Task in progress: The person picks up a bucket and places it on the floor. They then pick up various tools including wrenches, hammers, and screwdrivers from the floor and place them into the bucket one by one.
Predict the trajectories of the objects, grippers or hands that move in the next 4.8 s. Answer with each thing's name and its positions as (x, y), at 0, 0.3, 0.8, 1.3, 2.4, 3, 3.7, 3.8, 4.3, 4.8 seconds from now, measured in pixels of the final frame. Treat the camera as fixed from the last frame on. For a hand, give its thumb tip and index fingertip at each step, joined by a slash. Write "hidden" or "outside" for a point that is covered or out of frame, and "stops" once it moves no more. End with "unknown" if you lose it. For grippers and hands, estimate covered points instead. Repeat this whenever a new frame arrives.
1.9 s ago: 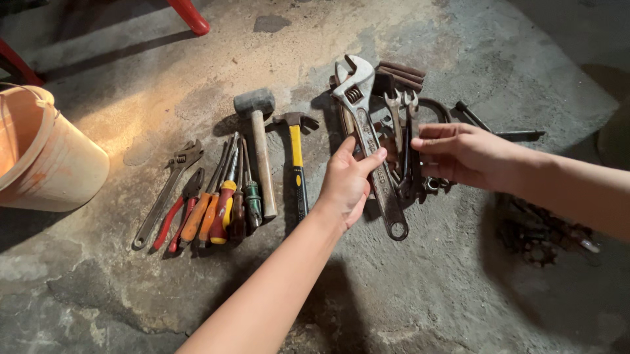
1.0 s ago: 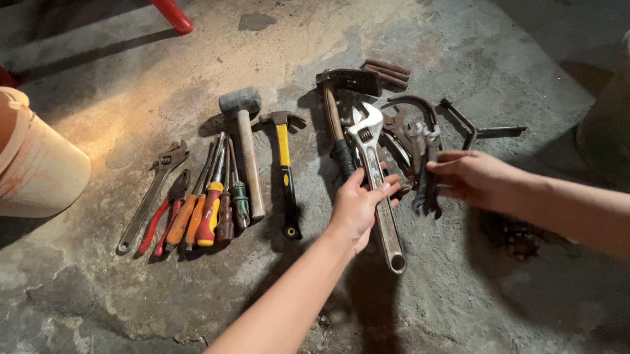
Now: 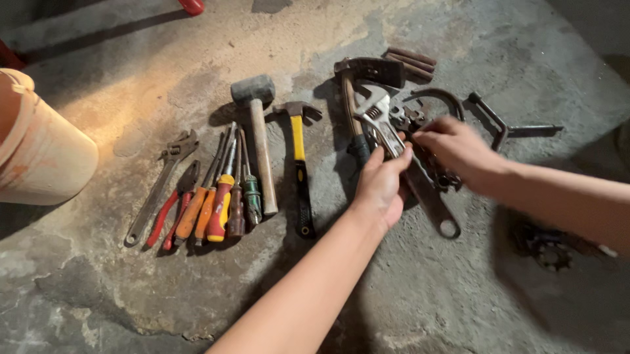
large silver adjustable wrench: (402, 157) (407, 154) (472, 145) (465, 146) (460, 144) (465, 157) stops
dark tarnished adjustable wrench: (160, 187) (160, 187) (160, 187) (160, 187) (163, 188) (156, 184) (355, 151) (395, 169) (486, 162) (469, 137)
left hand: (408, 151)/(404, 139) (414, 145)/(412, 128) (430, 165)/(427, 146) (411, 175)/(417, 161) (166, 214)/(152, 209) (152, 206)/(148, 191) (370, 175)/(369, 169) (401, 194)/(401, 179) (461, 196)/(438, 176) (414, 231)/(419, 186)
right hand: (418, 136)/(416, 137) (418, 150)/(408, 156) (479, 141)/(470, 143) (473, 136)/(472, 136) (484, 138)/(481, 134) (479, 139)/(482, 136) (400, 148)/(390, 165) (405, 154)/(397, 166) (486, 148)/(481, 142) (471, 133)/(468, 126)

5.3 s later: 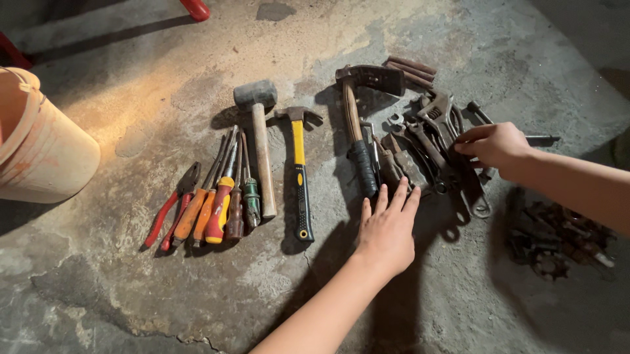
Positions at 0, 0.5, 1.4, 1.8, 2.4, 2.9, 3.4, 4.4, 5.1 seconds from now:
left hand: (404, 236)/(414, 186) (399, 239)/(409, 187) (388, 244)/(393, 189) (440, 231)/(451, 171) (473, 235)/(525, 182) (384, 181)/(458, 145) (347, 156)/(404, 116) (362, 201)/(410, 163) (363, 212)/(400, 177)
right hand: (459, 147)/(456, 141) (450, 144)/(458, 136) (454, 139)/(455, 122) (548, 117)/(548, 110) outside outside outside outside outside

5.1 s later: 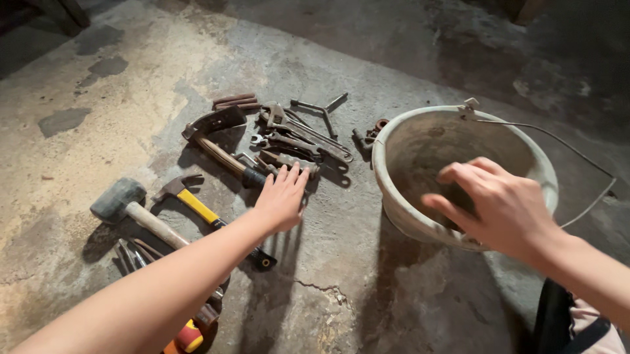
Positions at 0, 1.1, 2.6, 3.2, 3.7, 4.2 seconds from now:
left hand: (301, 207)/(305, 167) (303, 207)/(281, 167) stops
right hand: (426, 205)/(448, 184) (298, 143)/(301, 124) (320, 143)/(335, 145) (319, 143)/(336, 144) (311, 145)/(331, 144) (313, 144)/(332, 140)

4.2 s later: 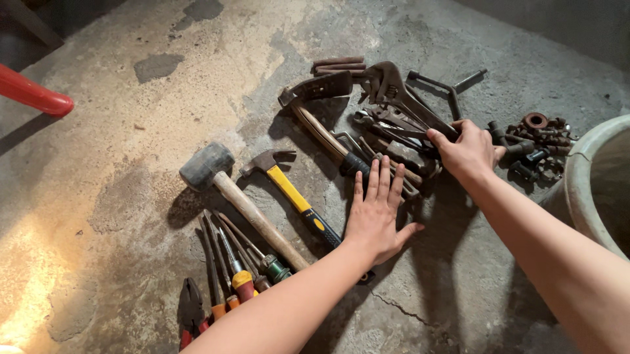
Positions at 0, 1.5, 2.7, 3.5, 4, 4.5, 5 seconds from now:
large silver adjustable wrench: (420, 116) (424, 129) (429, 129) (534, 187) (620, 237) (618, 272) outside
dark tarnished adjustable wrench: (423, 113) (423, 140) (477, 146) hidden outside outside outside
rusty open-ended spanner: hidden hidden (411, 125) (506, 185) (591, 207) (589, 243) (606, 251)
left hand: (421, 225)/(397, 163) (386, 227)/(390, 176) (418, 161)/(392, 148) (566, 146)/(589, 163) outside outside outside
right hand: (428, 133)/(452, 130) (425, 153)/(448, 156) (443, 155)/(452, 164) (605, 272)/(578, 265) outside outside outside

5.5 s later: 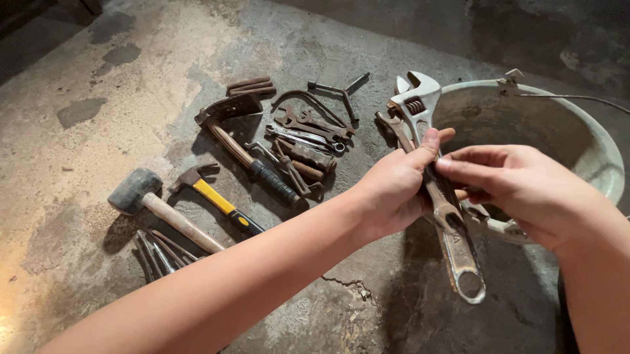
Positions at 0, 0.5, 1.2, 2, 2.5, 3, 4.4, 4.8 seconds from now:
large silver adjustable wrench: (440, 187) (522, 176) (509, 195) (503, 196) (503, 196) (503, 196) hidden hidden
gray-green bucket with wire handle: (517, 157) (517, 157) (517, 157) (517, 157) (517, 157) (505, 155) (463, 149) (463, 149)
rusty open-ended spanner: (420, 169) (429, 177) (425, 171) (416, 142) (441, 146) (566, 126) (276, 173) (278, 168)
left hand: (429, 131)/(456, 136) (445, 142)/(469, 148) (445, 138)/(465, 147) (417, 106)/(458, 116) (414, 92)/(442, 123) (428, 156)/(419, 153) (269, 150)/(284, 149) (267, 147)/(284, 149)
right hand: (451, 164)/(440, 172) (526, 155)/(511, 168) (506, 180)/(497, 192) (466, 128)/(452, 120) (458, 145)/(441, 141) (584, 133)/(571, 130) (316, 131)/(323, 126) (327, 128)/(324, 119)

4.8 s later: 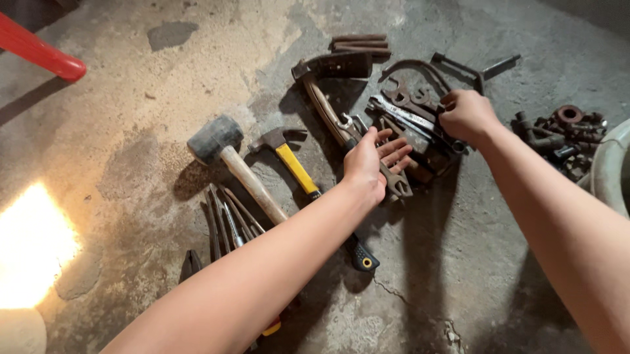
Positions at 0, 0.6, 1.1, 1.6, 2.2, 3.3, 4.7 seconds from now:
bunch of small spanners: (415, 116) (418, 121) (416, 123) (418, 126) (447, 118) (465, 146) (535, 170)
rusty open-ended spanner: (375, 156) (379, 159) (374, 159) (372, 157) (374, 157) (423, 158) (454, 174)
left hand: (370, 128)/(389, 134) (367, 128)/(388, 134) (368, 130)/(388, 136) (370, 130)/(388, 137) (373, 128)/(391, 135) (439, 130)/(449, 151) (457, 135)/(489, 139)
right hand: (446, 117)/(443, 103) (413, 127)/(432, 125) (420, 131)/(428, 115) (420, 133)/(424, 122) (442, 120)/(453, 117) (460, 146)/(453, 152) (523, 182)/(499, 161)

